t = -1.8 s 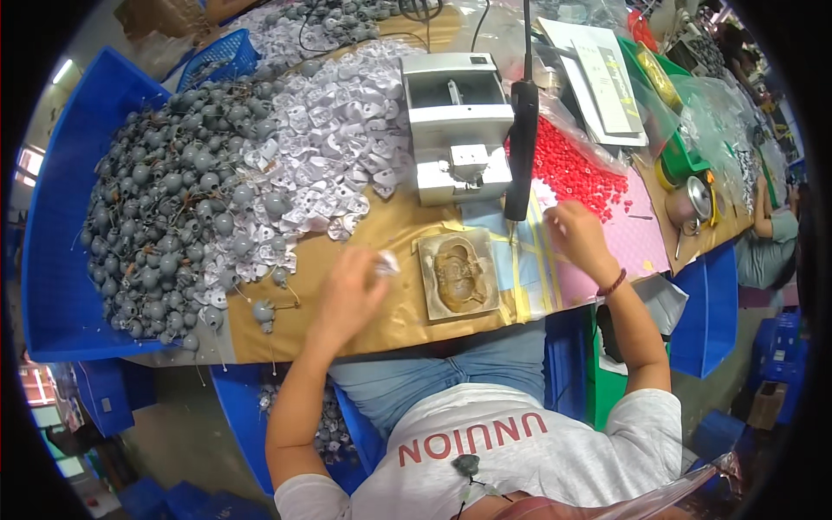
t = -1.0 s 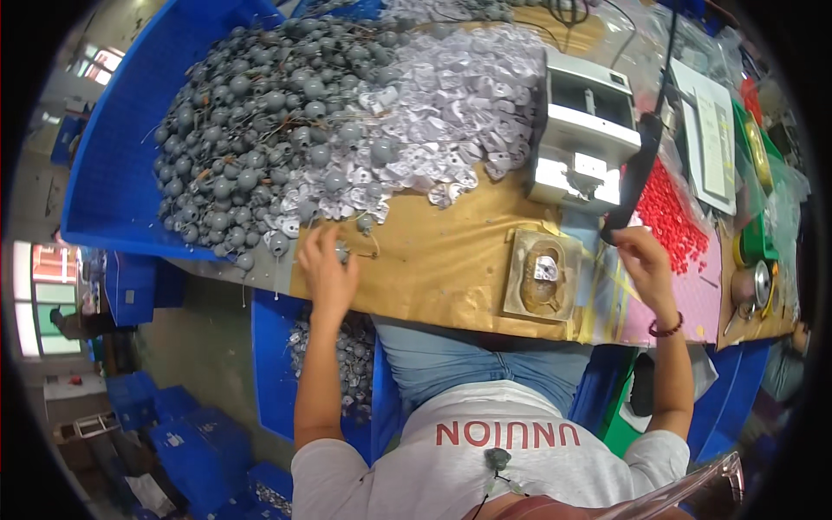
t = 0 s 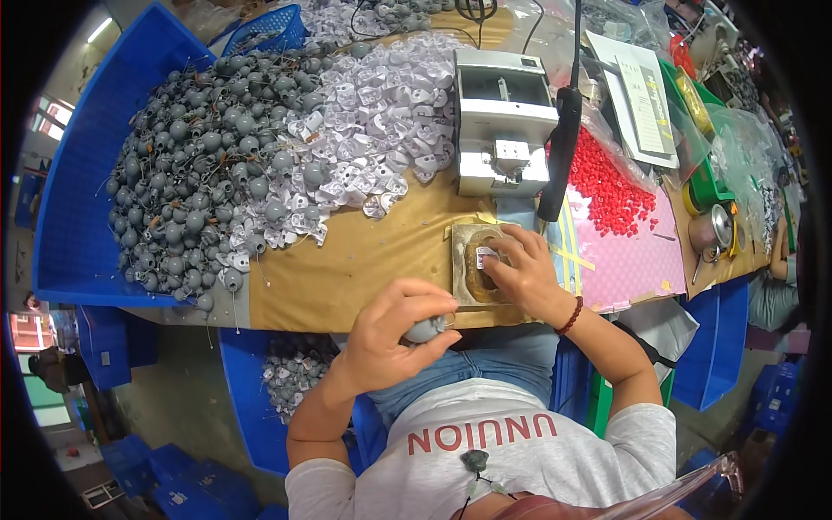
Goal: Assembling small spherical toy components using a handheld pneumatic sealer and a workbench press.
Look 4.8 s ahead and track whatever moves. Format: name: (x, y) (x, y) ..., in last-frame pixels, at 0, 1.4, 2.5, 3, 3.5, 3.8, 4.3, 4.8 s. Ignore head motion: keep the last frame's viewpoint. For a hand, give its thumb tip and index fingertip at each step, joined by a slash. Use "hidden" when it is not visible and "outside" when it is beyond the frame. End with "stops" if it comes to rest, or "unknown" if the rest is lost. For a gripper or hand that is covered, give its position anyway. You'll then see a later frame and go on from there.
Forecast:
black electric screwdriver: (560, 153) (560, 153) (560, 153) (560, 153) (560, 153) (560, 153) (560, 153) (663, 149)
grey toy ball with wires: (420, 328) (459, 296) hidden (535, 250) (525, 232) (495, 246) stops
left hand: (452, 339)/(450, 307) (467, 304)/(472, 285) (469, 288)/(485, 258) (469, 284)/(486, 261) (473, 282)/(485, 261) (472, 285)/(483, 266) (487, 272)/(488, 246) (482, 268)/(486, 249)
right hand: (494, 272)/(491, 262) (503, 278)/(490, 263) (518, 270)/(505, 250) (536, 260)/(533, 246) (524, 246)/(520, 228) (490, 259)/(503, 245) (536, 208)/(543, 186) (589, 145)/(634, 108)

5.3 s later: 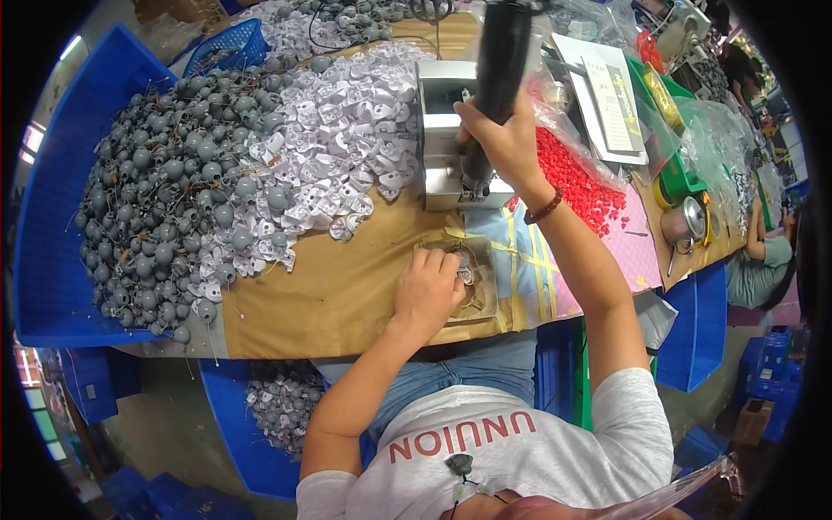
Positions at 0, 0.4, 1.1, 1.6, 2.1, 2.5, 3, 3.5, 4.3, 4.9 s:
black electric screwdriver: (497, 84) (549, 115) (538, 44) (498, 82) (513, 187) (523, 236) (501, 255) (543, 166) (520, 148) (520, 148)
left hand: (455, 283)/(454, 264) (455, 284)/(456, 261) (454, 281)/(453, 263) (455, 283)/(455, 262) (454, 281)/(452, 265) (456, 283)/(450, 268) (455, 286)/(448, 271) (452, 280)/(448, 255) (453, 283)/(453, 261) (337, 352)/(338, 333)
right hand: (453, 111)/(473, 84) (472, 148)/(496, 112) (477, 69)/(511, 42) (459, 102)/(469, 84) (458, 228)/(471, 167) (454, 274)/(453, 241) (439, 292)/(444, 241) (497, 194)/(511, 171) (449, 227)/(452, 226) (565, 226)/(568, 218)

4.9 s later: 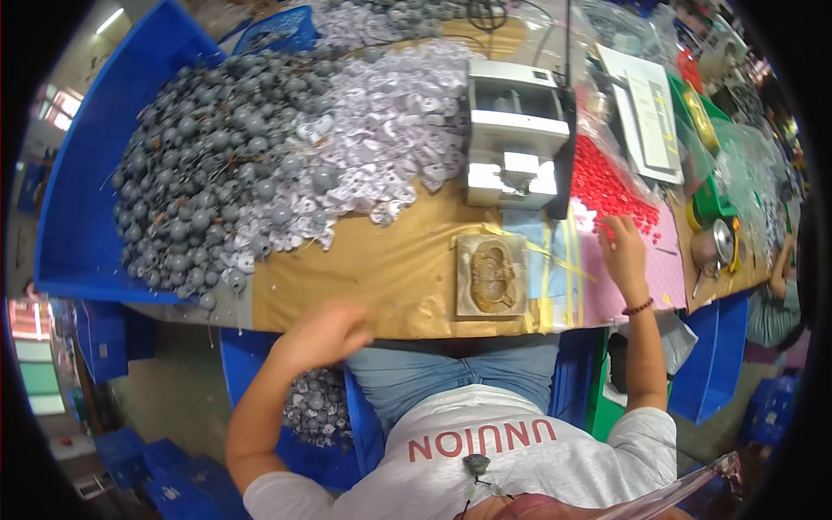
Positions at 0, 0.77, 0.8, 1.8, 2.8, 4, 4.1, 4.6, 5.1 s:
white plastic toy shell: hidden (385, 268) (399, 271) (489, 267) (493, 262) (487, 263) (490, 261) (484, 257) (484, 265)
grey toy ball with wires: (325, 178) (325, 178) (325, 178) (320, 181) (469, 305) (544, 259) (544, 259) (539, 273) (543, 281)
left hand: (363, 333)/(367, 314) (399, 263)/(389, 261) (405, 263)/(395, 262) (354, 206)/(348, 180) (452, 331)/(491, 299) (476, 289)/(479, 271) (472, 285)/(481, 269) (466, 281)/(477, 261) (469, 291)/(477, 268)
right hand: (599, 233)/(601, 226) (606, 205)/(603, 196) (608, 203)/(603, 196) (498, 284)/(494, 273) (507, 285)/(485, 278) (502, 295)/(492, 279) (500, 297)/(492, 282) (537, 290)/(534, 270) (536, 290)/(539, 272)

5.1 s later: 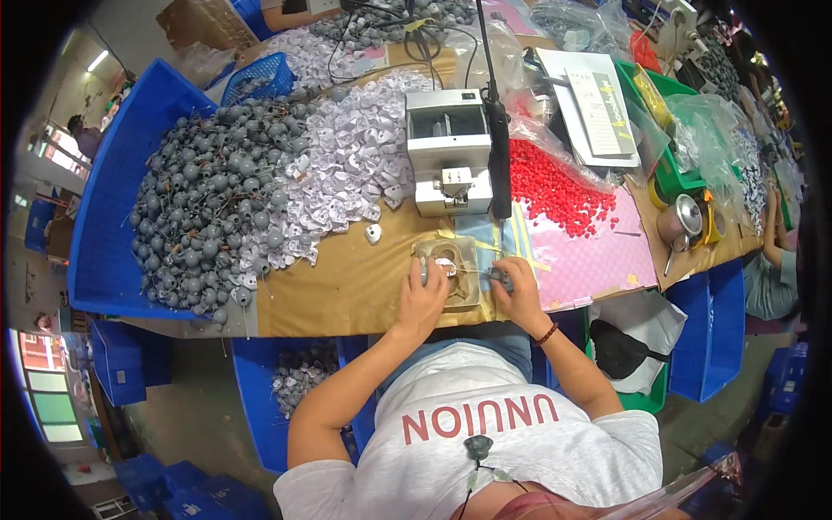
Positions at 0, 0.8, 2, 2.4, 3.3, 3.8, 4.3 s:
black electric screwdriver: (499, 156) (499, 156) (499, 156) (499, 156) (533, 150) (515, 138) (463, 114)
grey toy ball with wires: (501, 276) (452, 263) (451, 257) (452, 260) (454, 266) (453, 267) (449, 260)
left hand: (434, 289)/(438, 269) (439, 297)/(443, 276) (448, 276)/(445, 260) (450, 277)/(449, 255) (453, 280)/(450, 261) (450, 280)/(448, 258) (448, 277)/(445, 255)
right hand: (496, 284)/(495, 268) (457, 273)/(451, 251) (458, 270)/(453, 249) (477, 236)/(478, 215) (514, 162)/(523, 131) (463, 156)/(484, 125) (429, 141)/(438, 119)

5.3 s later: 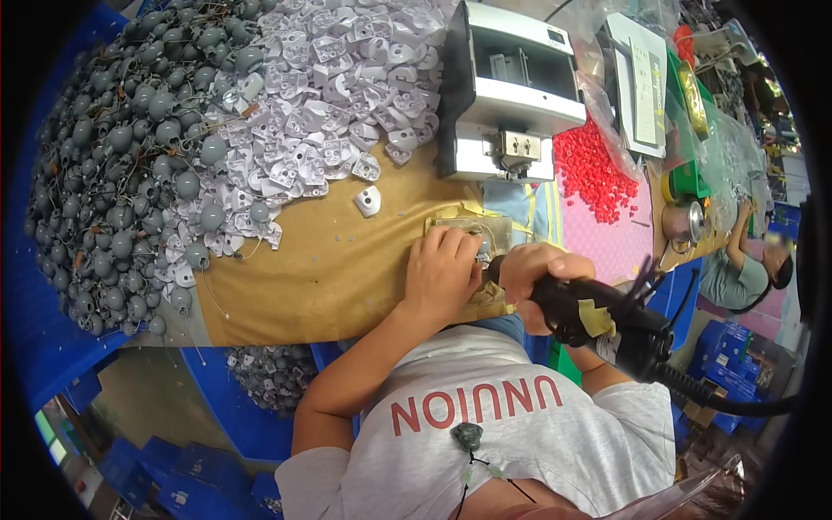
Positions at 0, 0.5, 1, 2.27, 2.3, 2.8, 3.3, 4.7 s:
black electric screwdriver: (591, 316) (593, 301) (603, 170) (563, 140) stops
white plastic toy shell: (368, 200) (368, 200) (368, 200) (368, 200) (368, 200) (368, 200) (389, 227) (477, 255)
grey toy ball with wires: (212, 217) (212, 217) (212, 217) (212, 217) (212, 217) (212, 217) (212, 217) (209, 243)
left hand: (475, 269)/(480, 242) (473, 268)/(480, 241) (468, 261)/(468, 231) (468, 264)/(472, 245) (469, 264)/(472, 244) (326, 345)/(318, 316) (384, 240)/(381, 227) (215, 245)/(209, 222)
right hand: (524, 302)/(533, 275) (505, 299)/(537, 257) (564, 173)/(575, 154) (492, 195)/(485, 197) (492, 195)/(485, 197) (566, 210)/(568, 206) (567, 209)/(566, 204) (498, 262)/(498, 243)

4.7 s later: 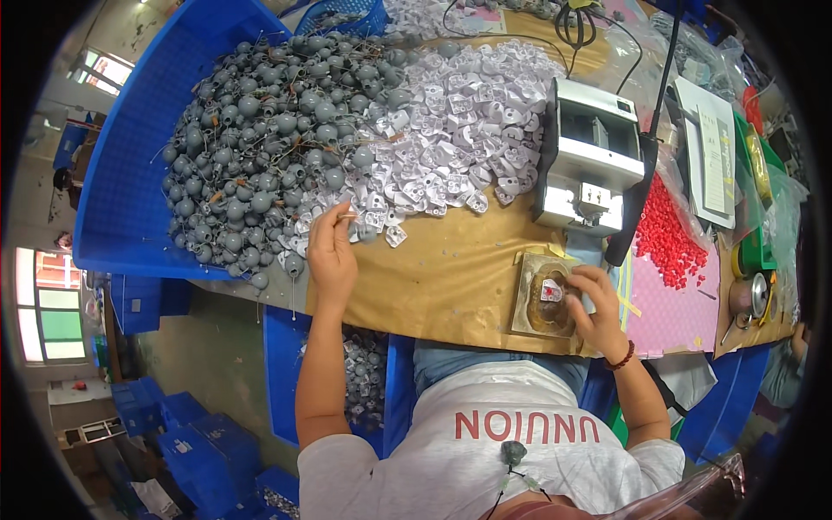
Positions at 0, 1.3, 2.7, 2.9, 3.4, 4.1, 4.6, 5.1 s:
black electric screwdriver: (633, 199) (633, 199) (633, 199) (633, 199) (633, 199) (726, 228) (639, 142) (645, 255)
grey toy ball with wires: (341, 224) (515, 304) (591, 281) (562, 285) (558, 278) stops
left hand: (347, 224)/(348, 206) (509, 321)/(526, 303) (528, 313)/(545, 294) (528, 312)/(543, 294) (546, 307)/(557, 281) (543, 299)/(552, 281) stops
right hand: (568, 301)/(570, 283) (554, 323)/(548, 300) (584, 289)/(581, 269) (559, 293)/(563, 277) (552, 288)/(564, 262) (672, 207)/(723, 171) (591, 163)/(614, 144) (580, 266)/(627, 208)

